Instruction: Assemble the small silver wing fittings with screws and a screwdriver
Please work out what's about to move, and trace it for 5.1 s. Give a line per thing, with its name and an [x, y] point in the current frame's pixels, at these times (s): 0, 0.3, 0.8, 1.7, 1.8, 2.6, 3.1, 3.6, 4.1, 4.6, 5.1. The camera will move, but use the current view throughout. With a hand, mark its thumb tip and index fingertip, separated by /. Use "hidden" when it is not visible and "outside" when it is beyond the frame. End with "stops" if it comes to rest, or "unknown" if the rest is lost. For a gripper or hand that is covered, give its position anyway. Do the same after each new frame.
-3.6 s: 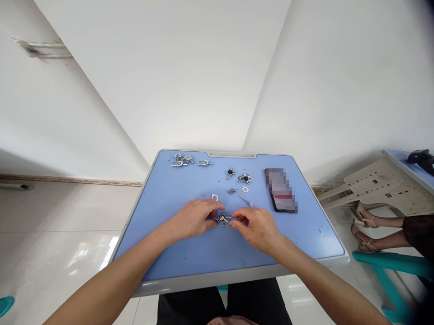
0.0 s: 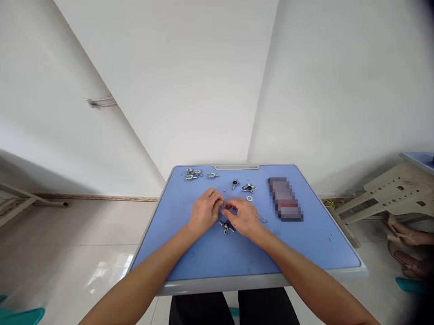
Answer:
thin oval silver plate: [222, 205] [225, 202] [227, 199] [276, 169] [270, 170] [236, 216] [230, 235] [225, 240] [231, 232] [227, 231] [226, 228]
left hand: [219, 200]/[222, 205] [223, 200]/[223, 200] [225, 201]/[224, 202] [256, 163]/[255, 168] [251, 166]/[251, 170] [214, 224]/[218, 223] [219, 227]/[225, 223] [218, 232]/[224, 228] [219, 235]/[227, 226] [220, 232]/[229, 230] [223, 231]/[227, 228]
right hand: [223, 209]/[223, 209] [226, 205]/[223, 208] [228, 202]/[226, 203] [277, 167]/[275, 171] [272, 170]/[271, 174] [240, 214]/[236, 215] [233, 235]/[231, 234] [230, 236]/[228, 240] [235, 231]/[234, 235] [232, 226]/[231, 230] [237, 222]/[232, 223]

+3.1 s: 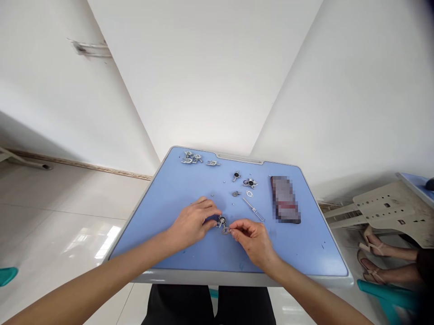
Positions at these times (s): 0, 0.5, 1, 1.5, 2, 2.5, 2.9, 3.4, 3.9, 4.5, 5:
thin oval silver plate: [227, 230] [221, 234] [228, 227] [224, 225] stops
left hand: [216, 219]/[222, 216] [213, 225]/[220, 221] stops
right hand: [231, 231]/[228, 229] [226, 232]/[224, 235] [233, 227]/[232, 232] [229, 221]/[229, 226] [236, 218]/[231, 218] [233, 227]/[229, 224] [232, 226]/[227, 229] [232, 224]/[228, 228] [233, 223]/[228, 227] [237, 206]/[236, 209] [238, 203]/[236, 205]

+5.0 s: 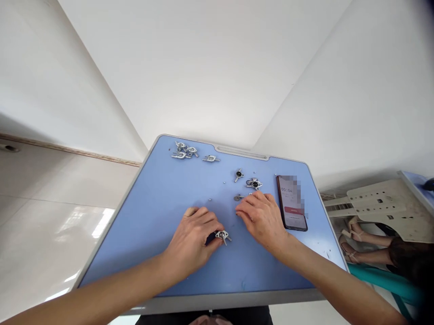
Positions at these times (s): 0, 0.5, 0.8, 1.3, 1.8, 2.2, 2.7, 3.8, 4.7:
small clear-handled screwdriver: hidden [259, 210] [259, 211] [277, 248] stops
right hand: [239, 210]/[238, 212] [262, 204]/[258, 206] [261, 207]/[257, 209] [258, 210]/[255, 214] [234, 230]/[232, 236] [230, 229]/[234, 236] [230, 229]/[231, 236] [238, 228]/[232, 232] [244, 213]/[237, 215]

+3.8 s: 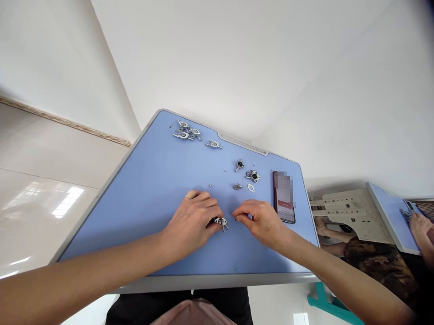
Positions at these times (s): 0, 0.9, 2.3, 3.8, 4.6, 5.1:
tiny silver screw: hidden [232, 214] [232, 214] [227, 220] [226, 223] [225, 223]
right hand: [237, 216]/[231, 219] [242, 202]/[236, 203] [253, 283]/[242, 282] [231, 217]/[228, 220] [227, 219]/[226, 223] [227, 219]/[225, 223]

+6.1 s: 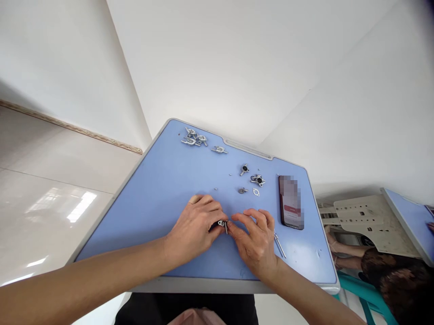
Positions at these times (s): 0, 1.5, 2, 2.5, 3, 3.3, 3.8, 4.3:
small clear-handled screwdriver: [279, 245] [268, 228] [246, 224] [245, 225] [242, 224] stops
right hand: [236, 223]/[226, 226] [272, 230]/[265, 230] [265, 223]/[250, 224] [266, 223]/[250, 225] [242, 227]/[247, 223] [245, 227]/[251, 227] [239, 228]/[254, 222] [247, 228]/[249, 224]

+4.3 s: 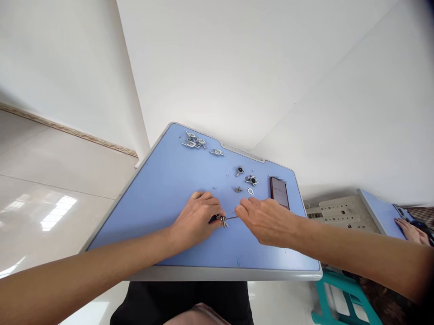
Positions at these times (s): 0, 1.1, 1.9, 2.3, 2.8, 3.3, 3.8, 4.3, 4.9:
small clear-handled screwdriver: [239, 216] [239, 217] [238, 216] [238, 218] [237, 218] [248, 202] [223, 185] [226, 188] [233, 206]
right hand: [243, 221]/[245, 217] [244, 223]/[248, 220] [249, 221]/[244, 221] [249, 221]/[241, 221] [244, 224]/[242, 228] [241, 206]/[248, 212] [217, 188]/[214, 186] [220, 192]/[218, 196] [225, 211]/[227, 218]

